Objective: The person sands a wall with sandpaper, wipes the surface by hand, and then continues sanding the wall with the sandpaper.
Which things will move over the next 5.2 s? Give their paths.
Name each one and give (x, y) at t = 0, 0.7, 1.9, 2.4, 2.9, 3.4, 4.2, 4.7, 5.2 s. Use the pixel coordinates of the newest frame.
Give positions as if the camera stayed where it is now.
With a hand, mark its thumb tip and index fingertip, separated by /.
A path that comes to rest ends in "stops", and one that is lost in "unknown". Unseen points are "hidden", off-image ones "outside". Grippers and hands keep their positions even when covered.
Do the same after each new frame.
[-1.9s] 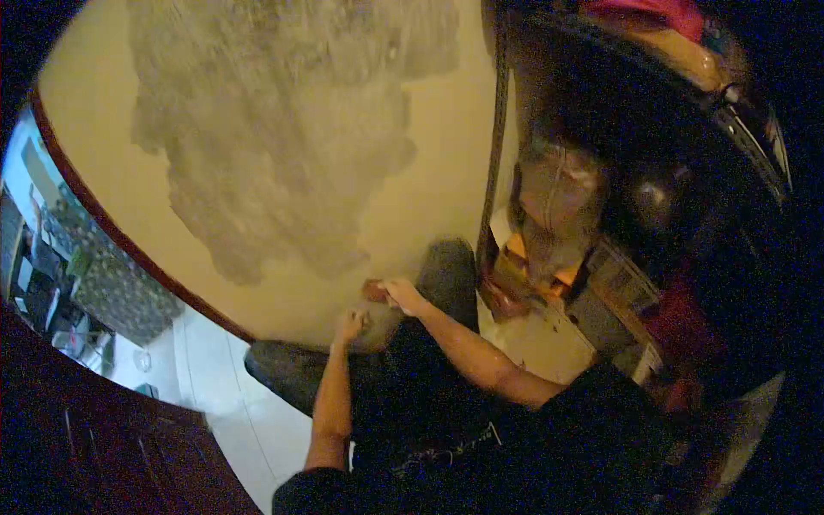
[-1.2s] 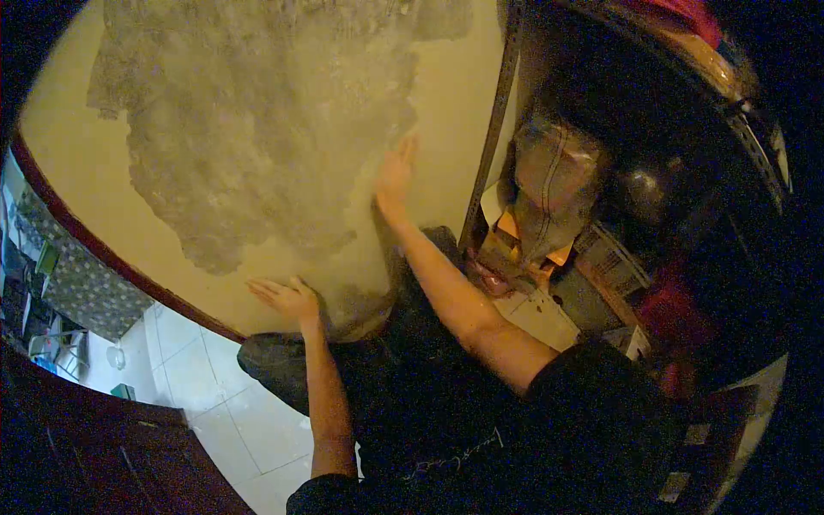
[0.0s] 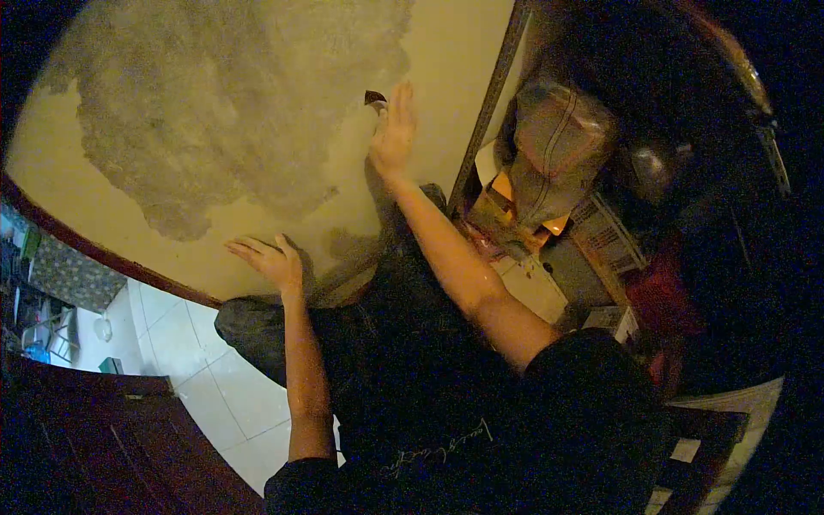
reddish-brown sandpaper: (376, 100) hidden (385, 103) (385, 106) (358, 182) (341, 212) (347, 236) (357, 240) (355, 232)
right hand: (383, 112)/(398, 86) (351, 137)/(371, 109) (376, 108)/(387, 99) (374, 104)/(386, 105) (368, 175)/(365, 178) (355, 212)/(356, 213) (356, 222)/(350, 239) (368, 227)/(356, 236) (359, 219)/(339, 230)

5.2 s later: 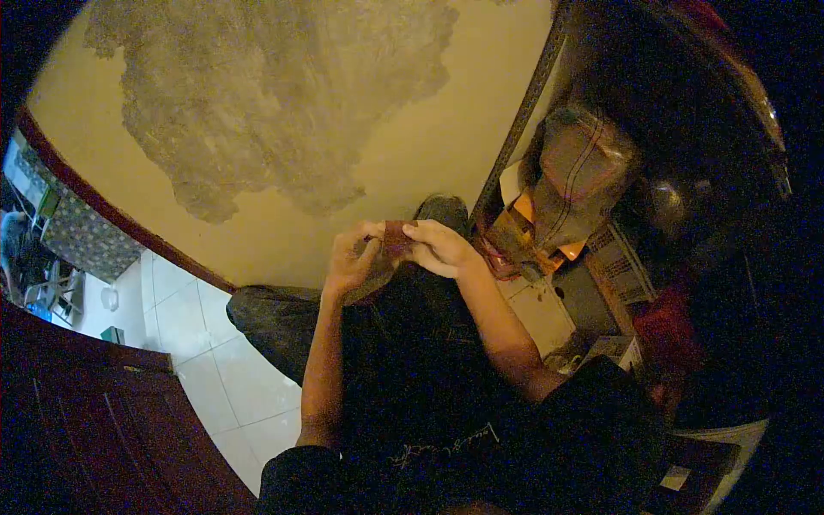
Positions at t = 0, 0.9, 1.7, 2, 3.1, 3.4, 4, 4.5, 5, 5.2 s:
reddish-brown sandpaper: (397, 238) (386, 217) (382, 228) (404, 207) (424, 108) (411, 115) (390, 131) (425, 112) (416, 135) (416, 123)
left hand: (379, 239)/(382, 233) (378, 230)/(386, 229) (379, 236)/(384, 243) (383, 234)/(388, 232) (174, 174)/(127, 180) (176, 172)/(127, 179) (171, 179)/(125, 187) (168, 171)/(123, 180) (165, 182)/(120, 188) (169, 178)/(122, 184)
right hand: (404, 227)/(382, 235) (392, 221)/(387, 228) (389, 241)/(384, 239) (406, 221)/(399, 199) (386, 125)/(426, 96) (381, 129)/(413, 95) (391, 139)/(394, 118) (408, 129)/(412, 110) (412, 136)/(417, 138) (405, 122)/(414, 125)

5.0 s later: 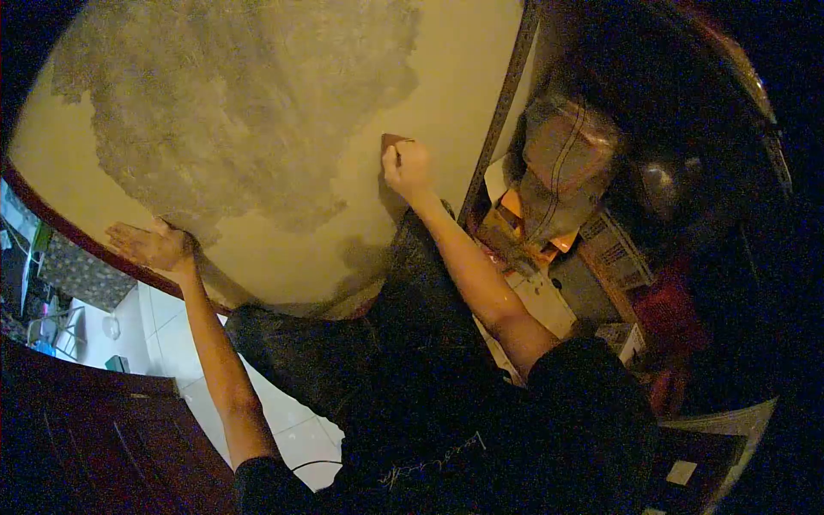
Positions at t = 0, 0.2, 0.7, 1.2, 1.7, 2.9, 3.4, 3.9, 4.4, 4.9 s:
reddish-brown sandpaper: (394, 144) (393, 133) (384, 127) hidden hidden (375, 126) (370, 130) (366, 133) (362, 137) (368, 132)
left hand: (155, 213)/(113, 223) (159, 210)/(114, 218) (158, 217)/(118, 226) (158, 207)/(116, 217) (163, 211)/(120, 219) (157, 211)/(115, 221) (168, 207)/(122, 217) (244, 170)/(212, 150) stops
right hand: (390, 146)/(395, 147) (382, 133)/(392, 134) (376, 131)/(386, 128) (370, 142)/(375, 136) (377, 135)/(383, 132) (361, 143)/(367, 137) (361, 143)/(368, 139) (360, 151)/(365, 146) (358, 151)/(365, 147) (357, 143)/(365, 139)

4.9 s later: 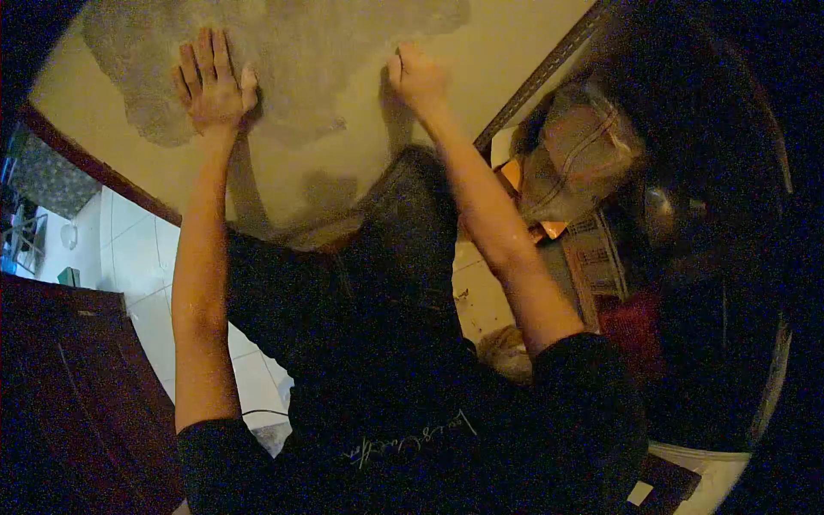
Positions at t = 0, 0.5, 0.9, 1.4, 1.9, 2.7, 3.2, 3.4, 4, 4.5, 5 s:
reddish-brown sandpaper: (400, 54) (385, 71) (426, 39) (382, 66) (379, 64) (388, 60) (390, 68) (386, 55) (400, 47) (405, 9) (383, 51)
left hand: (247, 61)/(220, 30) (260, 56)/(229, 22) (256, 62)/(228, 30) (255, 67)/(228, 32) (259, 61)/(231, 25) (274, 60)/(244, 23) (272, 52)/(242, 20) (264, 55)/(233, 28) (255, 56)/(224, 27) (253, 47)/(218, 16) (255, 60)/(224, 26)
right hand: (384, 62)/(394, 61) (380, 73)/(386, 68) (418, 39)/(425, 38) (376, 70)/(383, 64) (371, 61)/(381, 61) (361, 68)/(370, 60) (362, 72)/(372, 64) (360, 58)/(369, 56) (361, 55)/(377, 43) (360, 34)/(372, 28) (353, 60)/(361, 57)

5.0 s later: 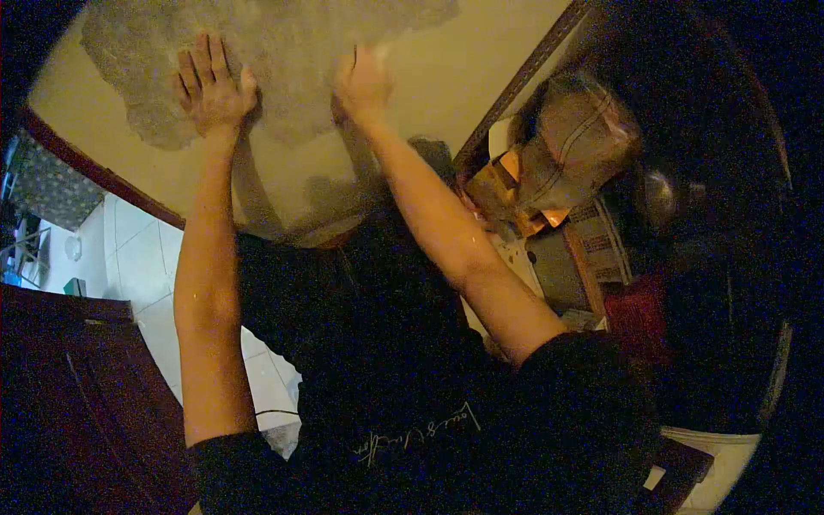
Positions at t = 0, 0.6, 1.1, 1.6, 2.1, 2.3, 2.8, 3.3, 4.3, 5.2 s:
reddish-brown sandpaper: (373, 51) (376, 52) (365, 108) (352, 107) (382, 3) (349, 86) outside (351, 96) outside (386, 9)
right hand: (345, 62)/(353, 58) (348, 56)/(355, 53) (341, 111)/(346, 104) (334, 115)/(339, 103) (336, 23)/(345, 26) (325, 98)/(331, 90) (332, 6)/(338, 14) (332, 104)/(340, 101) (358, 7)/(366, 16) (350, 19)/(358, 27)

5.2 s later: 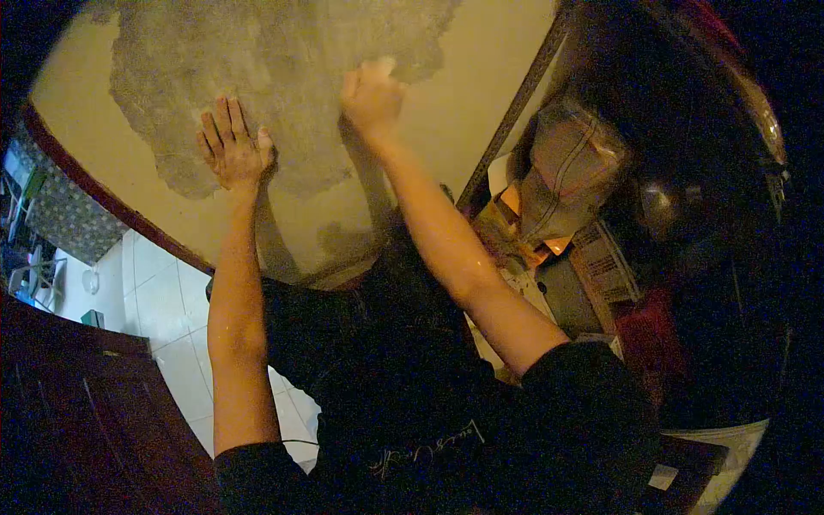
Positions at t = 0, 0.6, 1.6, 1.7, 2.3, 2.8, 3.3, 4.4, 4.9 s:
reddish-brown sandpaper: (382, 67) (390, 41) (348, 123) (347, 137) hidden hidden (374, 86) (363, 146) (357, 203)
left hand: (263, 125)/(234, 98) (261, 129)/(234, 100) (260, 127)/(230, 100) (260, 128)/(230, 101) (261, 130)/(231, 102) (261, 139)/(233, 110) (262, 140)/(233, 112) (260, 135)/(232, 108) (320, 198)/(310, 186)
right hand: (351, 79)/(359, 86) (351, 57)/(361, 63) (328, 130)/(338, 128) (327, 147)/(338, 142) (330, 131)/(341, 131) (360, 79)/(371, 80) (352, 104)/(363, 102) (352, 153)/(357, 144) (349, 209)/(351, 203)

